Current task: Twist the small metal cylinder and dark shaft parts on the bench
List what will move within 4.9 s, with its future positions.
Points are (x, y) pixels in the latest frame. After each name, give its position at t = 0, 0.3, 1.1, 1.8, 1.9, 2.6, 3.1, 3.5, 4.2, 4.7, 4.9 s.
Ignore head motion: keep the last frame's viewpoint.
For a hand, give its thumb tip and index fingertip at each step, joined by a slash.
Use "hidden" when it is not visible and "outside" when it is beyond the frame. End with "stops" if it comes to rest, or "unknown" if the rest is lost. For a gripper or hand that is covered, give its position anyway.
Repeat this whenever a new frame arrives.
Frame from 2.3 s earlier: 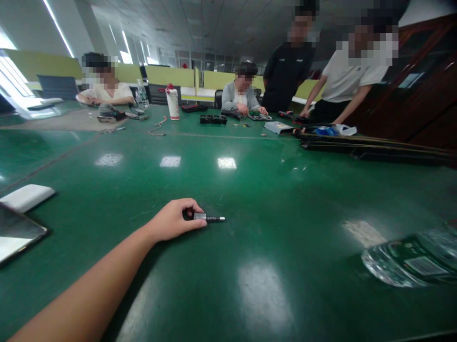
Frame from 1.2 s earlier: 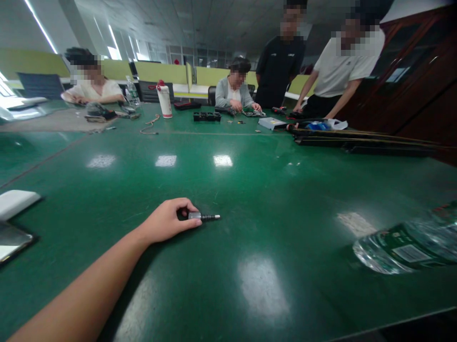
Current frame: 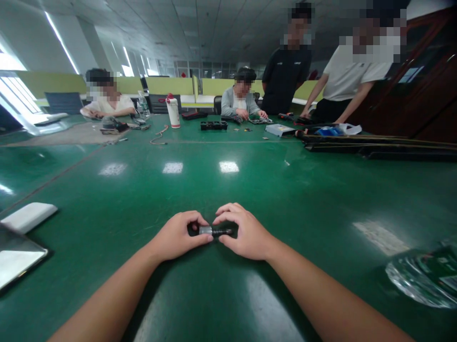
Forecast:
right hand: (222, 237)/(212, 227) (217, 239)/(213, 232) (215, 238)/(212, 235) (222, 236)/(219, 232) (223, 236)/(221, 232) (227, 235)/(224, 231) (228, 235)/(225, 231) (232, 232)/(228, 228) (228, 231)/(224, 227) (217, 238)/(209, 221) (217, 241)/(209, 221)

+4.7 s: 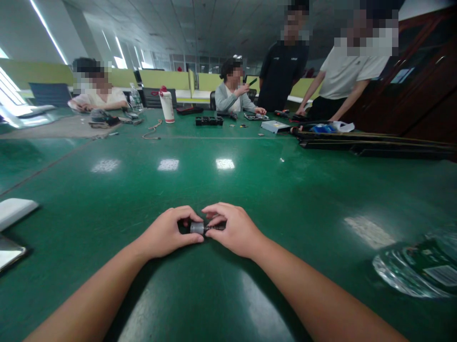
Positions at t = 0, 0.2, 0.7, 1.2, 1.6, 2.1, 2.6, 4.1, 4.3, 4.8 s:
right hand: (209, 234)/(200, 217) (209, 237)/(200, 217) (210, 232)/(207, 227) (210, 232)/(205, 227) (208, 233)/(204, 229) (210, 233)/(206, 230) (212, 235)/(209, 230) (222, 227)/(216, 225) (224, 226)/(217, 225) (229, 223)/(223, 222)

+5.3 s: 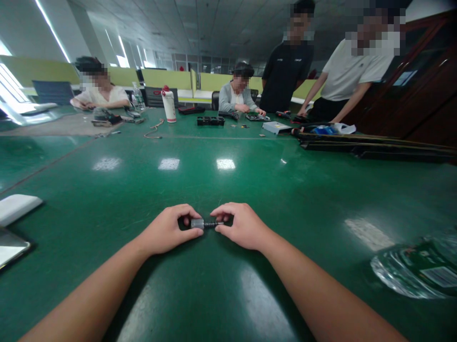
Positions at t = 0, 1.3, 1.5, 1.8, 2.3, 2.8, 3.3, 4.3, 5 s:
right hand: (219, 227)/(210, 218) (209, 233)/(205, 227) (210, 233)/(206, 228) (209, 234)/(206, 228) (211, 233)/(208, 228) (212, 232)/(209, 229) (216, 230)/(212, 228) (222, 229)/(219, 229) (227, 227)/(223, 227)

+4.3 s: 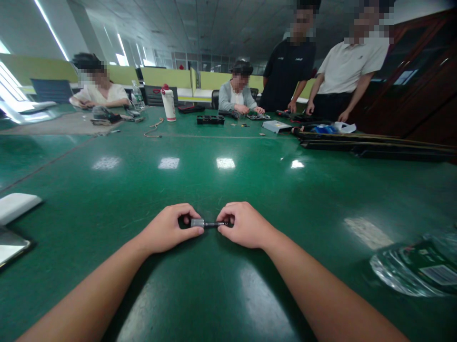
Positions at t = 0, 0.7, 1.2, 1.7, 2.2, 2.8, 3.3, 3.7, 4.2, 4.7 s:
right hand: (222, 227)/(219, 227) (227, 226)/(222, 225) (219, 227)/(208, 219) (212, 230)/(203, 218) (210, 229)/(204, 224) (210, 231)/(206, 227) (212, 234)/(207, 228) (211, 234)/(209, 227) stops

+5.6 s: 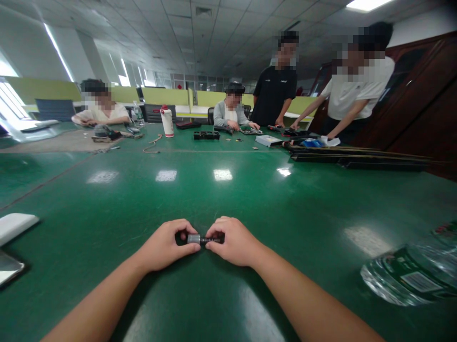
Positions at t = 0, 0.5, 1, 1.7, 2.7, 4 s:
right hand: (208, 246)/(207, 242) (213, 245)/(211, 242) (216, 243)/(214, 241) (225, 241)/(223, 239) (206, 249)/(203, 245) (205, 249)/(202, 244)

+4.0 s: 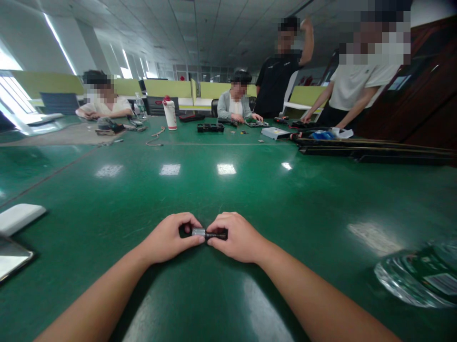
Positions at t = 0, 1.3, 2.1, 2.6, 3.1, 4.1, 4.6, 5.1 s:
right hand: (209, 242)/(206, 237) (216, 241)/(212, 238) (218, 241)/(218, 238) (222, 241)/(221, 238) (230, 238)/(227, 236) (212, 243)/(206, 236) stops

